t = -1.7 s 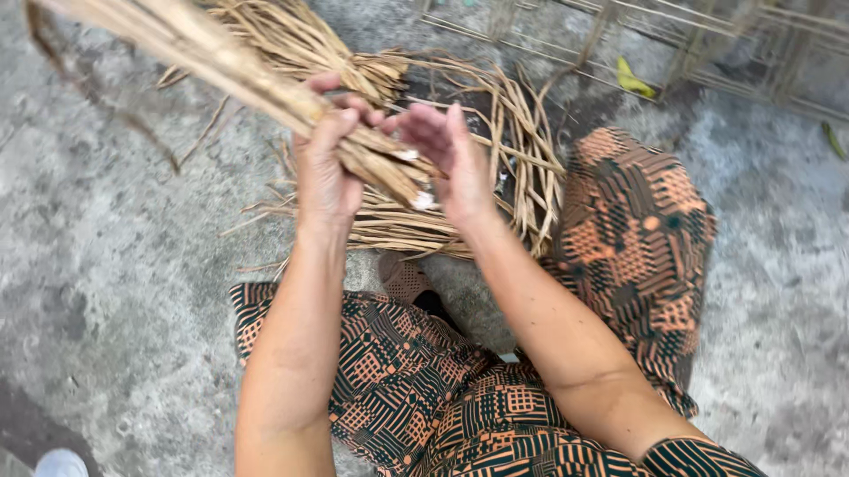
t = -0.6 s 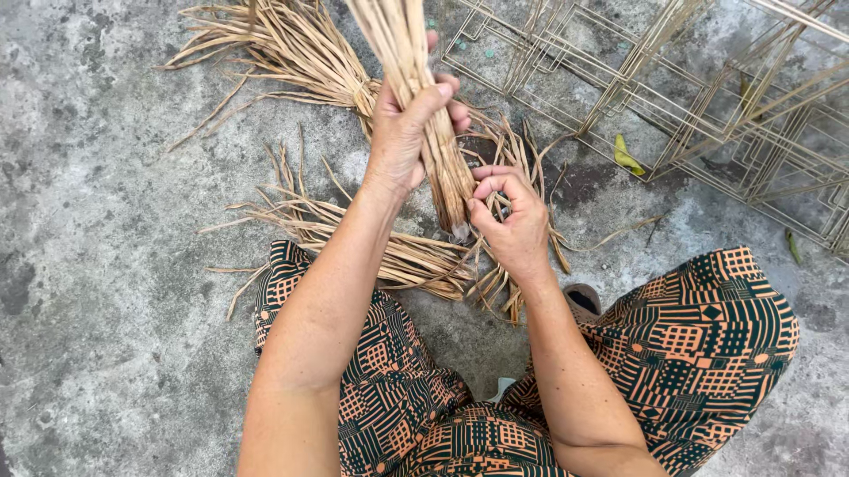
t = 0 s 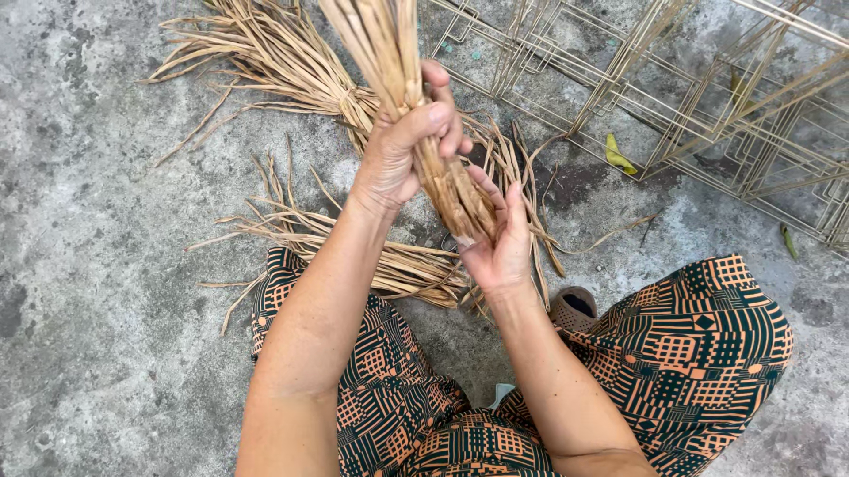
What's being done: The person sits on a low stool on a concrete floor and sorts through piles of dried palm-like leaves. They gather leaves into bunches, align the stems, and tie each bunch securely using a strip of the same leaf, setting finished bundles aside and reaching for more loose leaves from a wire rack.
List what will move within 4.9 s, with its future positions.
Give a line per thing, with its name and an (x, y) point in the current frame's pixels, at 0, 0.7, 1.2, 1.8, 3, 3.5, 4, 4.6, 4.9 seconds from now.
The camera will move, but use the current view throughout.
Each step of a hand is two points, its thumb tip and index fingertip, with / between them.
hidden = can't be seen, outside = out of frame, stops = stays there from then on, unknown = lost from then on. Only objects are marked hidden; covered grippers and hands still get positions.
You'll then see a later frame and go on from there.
bunch of dried leaves: (411, 106) (449, 107) (409, 101) (389, 97) (311, 179) (327, 227) (340, 247) (344, 261) (344, 261)
single dried leaf strip: hidden hidden hidden hidden hidden hidden hidden (564, 236) (581, 242)
left hand: (442, 112)/(444, 77) (487, 128)/(465, 100) (430, 103)/(430, 57) (408, 91)/(409, 49) (183, 78)/(218, 115) (159, 171)/(86, 201) (429, 306)/(452, 246) (425, 295)/(438, 263) (423, 293)/(433, 273)
right hand: (522, 184)/(476, 168) (452, 215)/(474, 192) (494, 199)/(501, 175) (483, 202)/(486, 190) (440, 276)/(442, 256) (445, 280)/(464, 265) (449, 297)/(464, 270) (507, 284)/(503, 269) (530, 281)/(521, 270)

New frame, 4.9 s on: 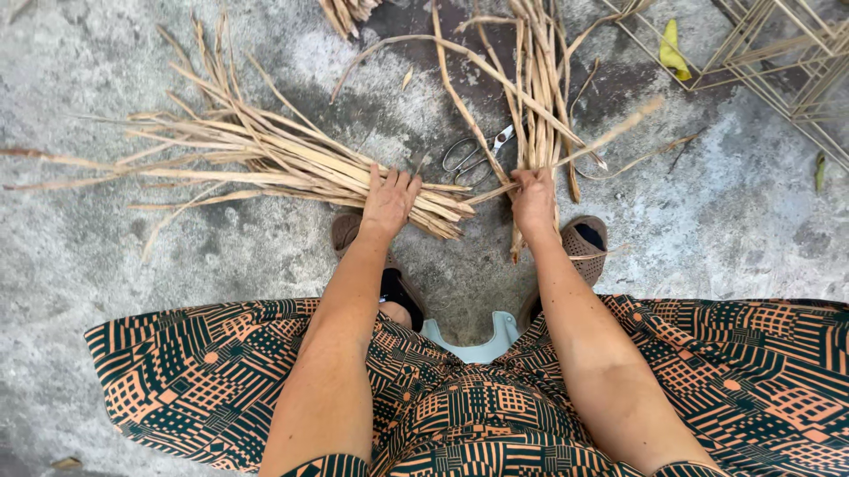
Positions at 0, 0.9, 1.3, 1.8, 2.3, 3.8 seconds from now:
loose bunch of thin dried leaves: (539, 93) (539, 93) (532, 105) (504, 118) (516, 99) (551, 215)
single dried leaf strip: (584, 150) (615, 48) hidden hidden hidden hidden
left hand: (404, 198)/(416, 176) (386, 220)/(405, 161) (475, 167)/(448, 145) (506, 160)/(481, 158) (502, 122)/(487, 118) outside
right hand: (521, 189)/(514, 177) (601, 98)/(604, 92) (519, 149)/(564, 127) (489, 177)/(499, 165) (513, 151)/(517, 140) (546, 90)/(530, 76)

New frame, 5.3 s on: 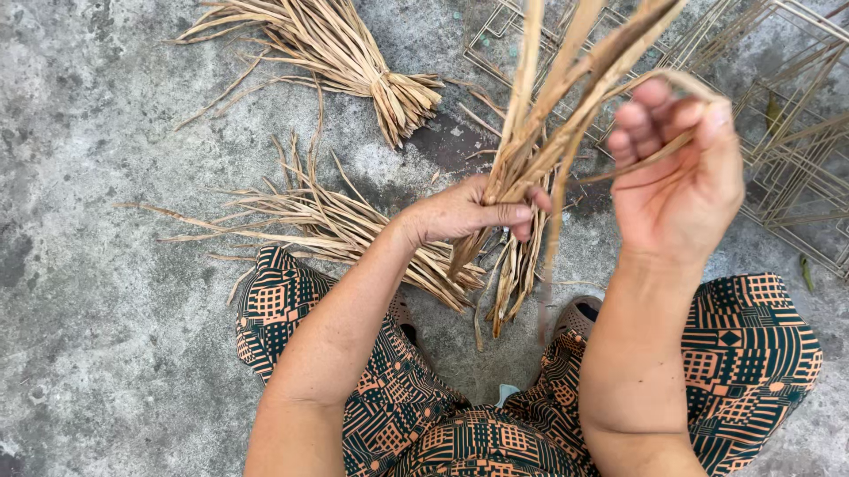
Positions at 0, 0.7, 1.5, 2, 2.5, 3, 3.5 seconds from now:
bunch of broad dried leaves: (531, 139) (445, 102) (425, 105) (499, 125) (508, 130) (491, 133) (501, 138)
left hand: (530, 212)/(549, 203) (484, 119)/(496, 110) (483, 124)/(468, 93) (516, 167)/(502, 154) (505, 164)/(499, 182) (504, 177)/(492, 163) (507, 164)/(520, 161)
right hand: (722, 108)/(683, 129) (686, 108)/(625, 92) (540, 159)/(508, 150) (515, 156)/(504, 134) (493, 176)/(490, 164) (510, 166)/(518, 134) (591, 134)/(584, 137)

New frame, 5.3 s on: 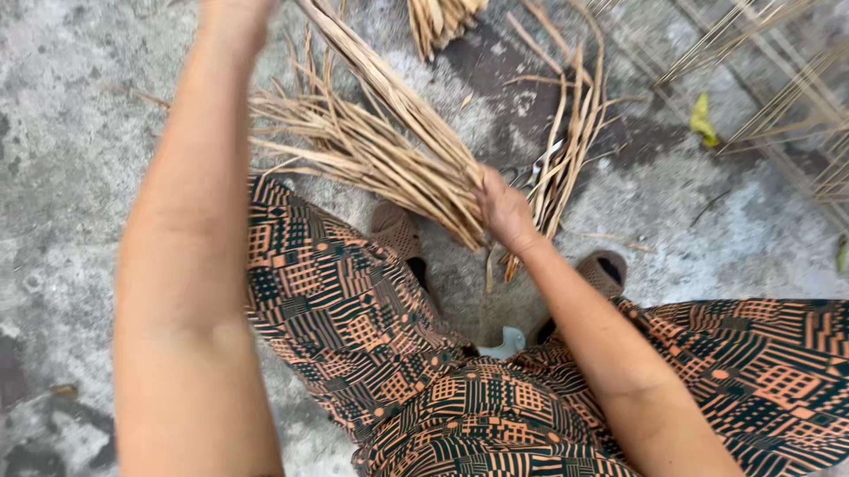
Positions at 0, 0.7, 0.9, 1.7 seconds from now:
bunch of broad dried leaves: (378, 80) (345, 142) (350, 154) (350, 154)
left hand: outside/(291, 3) (416, 238)/(439, 174) (420, 253)/(456, 200) (414, 236)/(441, 210)
right hand: (474, 192)/(475, 166) (461, 235)/(466, 214) (455, 241)/(463, 222) (531, 229)/(553, 230)

